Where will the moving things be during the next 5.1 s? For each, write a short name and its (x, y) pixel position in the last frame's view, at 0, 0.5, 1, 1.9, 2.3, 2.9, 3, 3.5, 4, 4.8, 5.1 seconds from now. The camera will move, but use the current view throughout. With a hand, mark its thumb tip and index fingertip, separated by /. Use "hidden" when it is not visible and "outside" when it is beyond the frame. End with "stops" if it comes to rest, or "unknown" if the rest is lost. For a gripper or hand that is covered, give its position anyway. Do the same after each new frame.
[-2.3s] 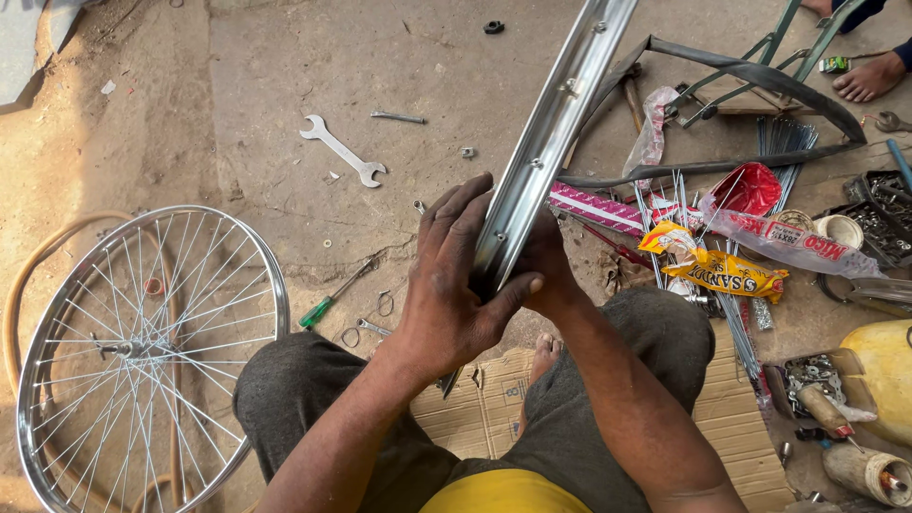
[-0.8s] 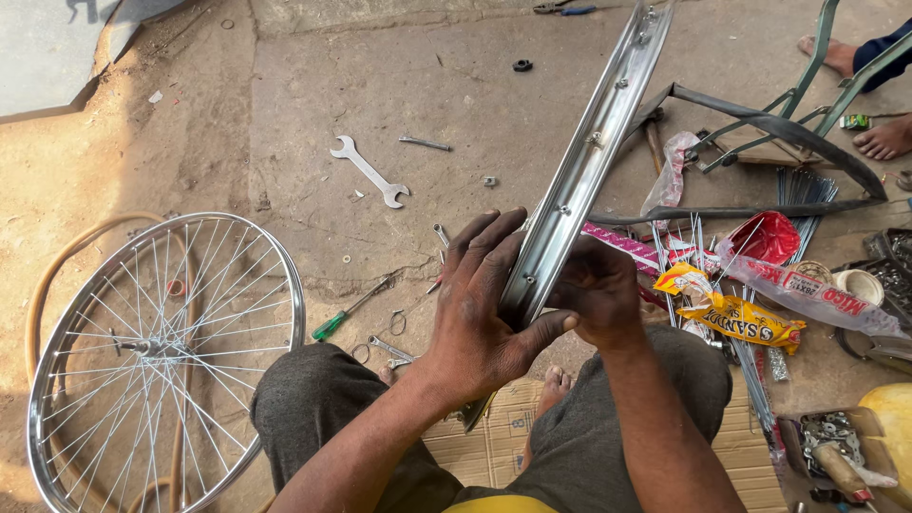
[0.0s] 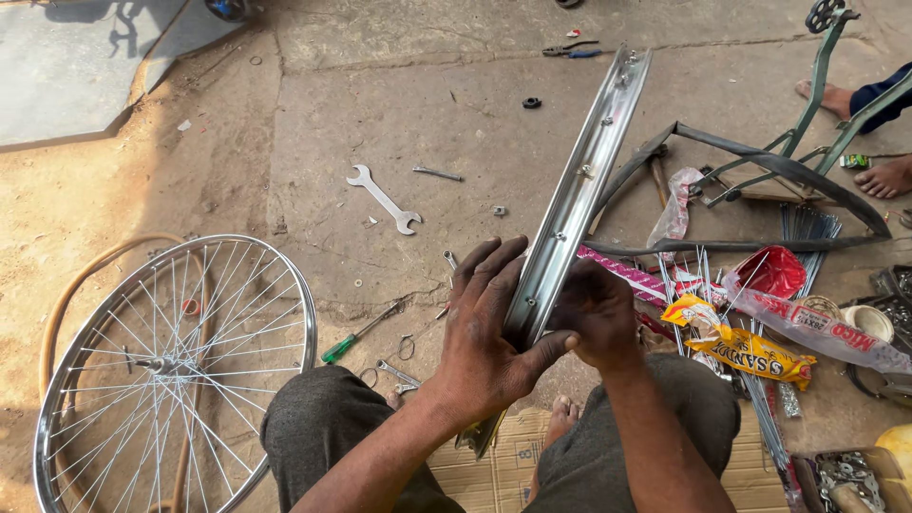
chrome spoked bicycle wheel: (567, 221) (564, 218) (554, 221) (543, 227) (541, 223) (551, 221) (549, 220) (547, 230) (541, 219) stops
small metal spoke key: hidden hidden hidden (547, 272) (539, 303) hidden hidden hidden hidden hidden hidden
left hand: (577, 346)/(530, 254) (574, 344)/(525, 251) (569, 342)/(518, 249) (530, 332)/(501, 260) (540, 331)/(507, 251) (570, 346)/(520, 253) (568, 341)/(521, 250) (569, 348)/(519, 253) (564, 338)/(515, 248) stops
right hand: (549, 301)/(551, 274) (523, 299)/(528, 281) (549, 322)/(529, 256) (542, 281)/(545, 264) (539, 305)/(538, 273) (511, 310)/(515, 296) (517, 322)/(514, 307) (540, 312)/(546, 286) (525, 295)/(528, 278) (537, 304)/(537, 282) (528, 327)/(516, 282)

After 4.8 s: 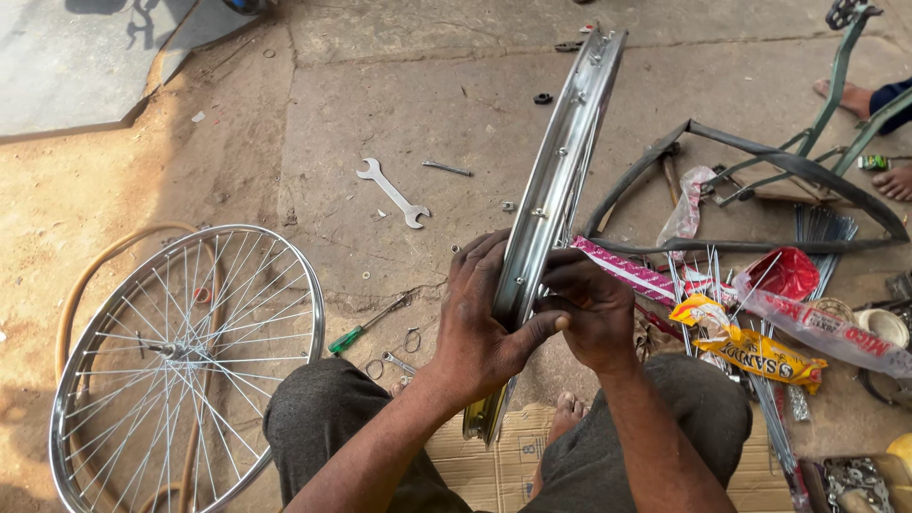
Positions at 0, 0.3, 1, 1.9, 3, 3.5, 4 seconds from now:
chrome spoked bicycle wheel: (543, 217) (546, 213) (566, 220) (564, 221) (559, 226) (576, 220) (573, 224)
left hand: (569, 327)/(518, 238) (570, 330)/(523, 242) (583, 341)/(531, 247) (585, 340)/(533, 246) (550, 320)/(523, 246) (557, 318)/(521, 239) (578, 329)/(538, 237)
right hand: (545, 297)/(546, 275) (537, 320)/(524, 275) (535, 296)/(535, 278) (559, 311)/(570, 266) (567, 309)/(560, 281) (548, 302)/(554, 274) (564, 298)/(563, 264)

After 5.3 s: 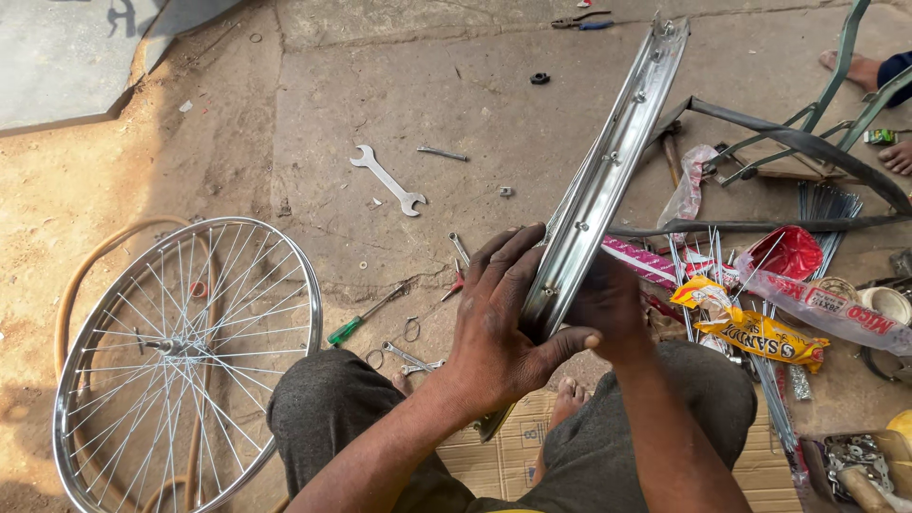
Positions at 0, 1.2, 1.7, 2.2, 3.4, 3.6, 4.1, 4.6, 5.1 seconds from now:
chrome spoked bicycle wheel: (587, 217) (574, 221) (587, 223) (564, 217) (564, 221) (569, 222) stops
right hand: (562, 296)/(559, 267) (560, 292)/(559, 262) (584, 318)/(570, 272) (550, 325)/(527, 286) (582, 321)/(574, 278) (551, 329)/(556, 295) (554, 324)/(548, 295) (562, 320)/(556, 295) (559, 312)/(540, 267)

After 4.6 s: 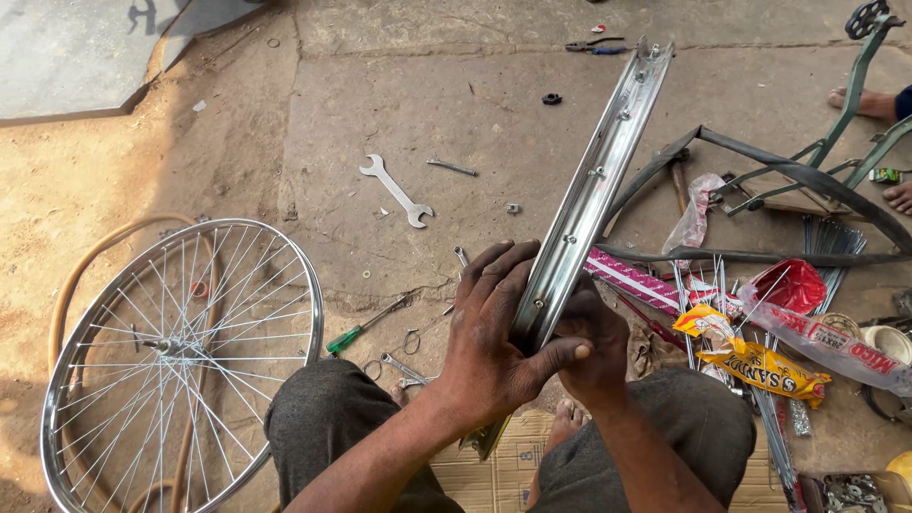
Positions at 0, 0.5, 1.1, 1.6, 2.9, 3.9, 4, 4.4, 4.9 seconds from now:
chrome spoked bicycle wheel: (573, 235) (577, 236) (571, 227) (548, 233) (570, 240) (575, 243) (574, 243) (553, 236) (562, 236)
left hand: (591, 359)/(545, 261) (590, 364)/(544, 258) (588, 355)/(543, 250) (557, 335)/(513, 247) (595, 367)/(548, 269) (591, 362)/(545, 263) (593, 364)/(547, 266) (562, 342)/(520, 252) (584, 354)/(536, 259)
right hand: (564, 332)/(558, 307) (560, 323)/(542, 278) (558, 303)/(546, 289) (541, 313)/(543, 258) (544, 353)/(536, 327) (579, 347)/(565, 297) (571, 340)/(563, 309) (538, 317)/(536, 263) (552, 323)/(536, 287)

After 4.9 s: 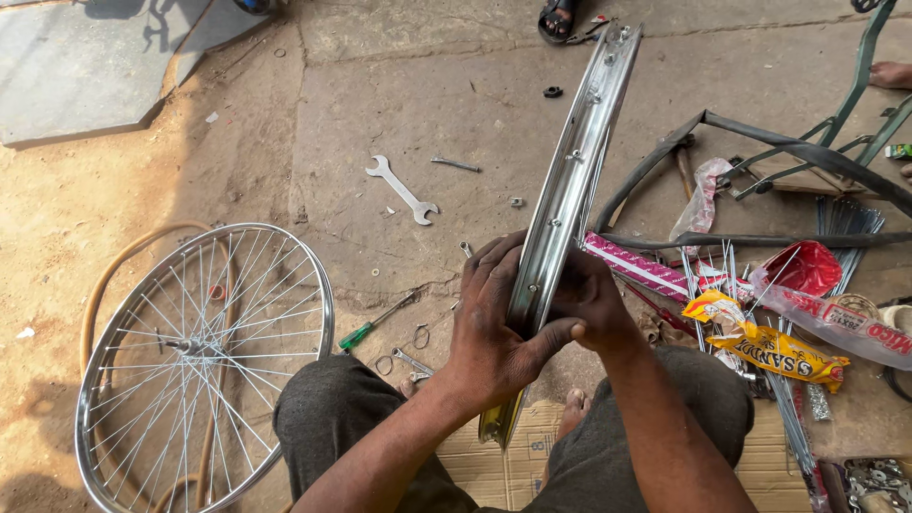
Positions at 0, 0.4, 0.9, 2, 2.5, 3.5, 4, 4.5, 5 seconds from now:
chrome spoked bicycle wheel: (559, 221) (554, 222) (575, 225) (574, 215) (573, 217) (571, 205) (557, 211) stops
left hand: (581, 335)/(532, 244) (552, 322)/(523, 246) (571, 328)/(534, 237) (592, 340)/(545, 235) (584, 334)/(539, 238) (547, 332)/(530, 246) (539, 315)/(516, 224) (569, 322)/(521, 225) (568, 325)/(521, 228)
right hand: (553, 309)/(536, 274) (583, 267)/(600, 259) (578, 273)/(565, 250) (570, 288)/(582, 260) (563, 304)/(579, 257) (563, 272)/(575, 253) (538, 269)/(529, 251) (535, 294)/(524, 268) (564, 297)/(561, 272)

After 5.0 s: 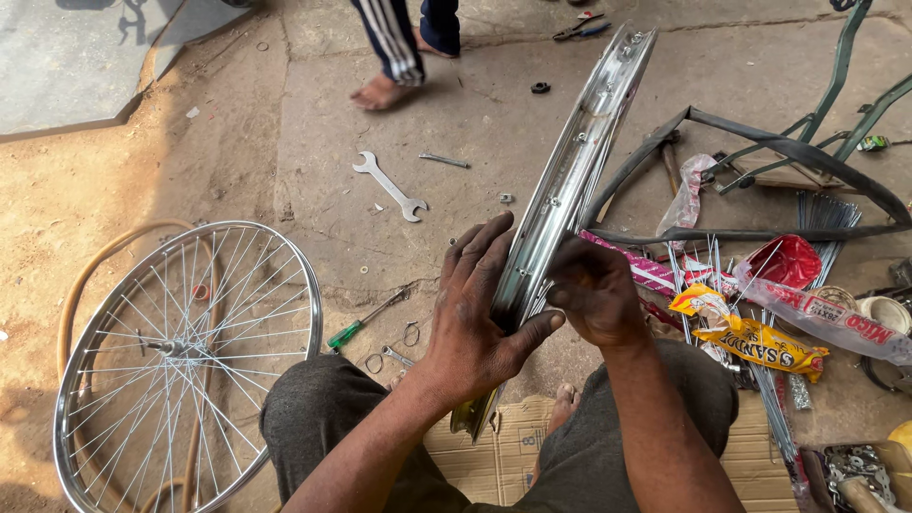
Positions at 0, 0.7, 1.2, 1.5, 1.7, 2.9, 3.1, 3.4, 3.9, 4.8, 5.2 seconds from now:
left hand: (562, 323)/(514, 226) (564, 323)/(511, 229) (567, 332)/(519, 236) (565, 332)/(517, 234) (570, 336)/(523, 239) (568, 335)/(520, 237) (572, 340)/(525, 243) (565, 336)/(518, 242) (540, 325)/(496, 242) (568, 332)/(520, 234) (575, 339)/(526, 236)
right hand: (557, 295)/(554, 270) (534, 294)/(525, 263) (551, 287)/(555, 253) (557, 290)/(554, 264) (532, 287)/(531, 261) (541, 303)/(548, 273) (514, 294)/(520, 269) (547, 292)/(555, 268) (543, 267)/(550, 244) (536, 306)/(534, 267) (546, 306)/(546, 271)

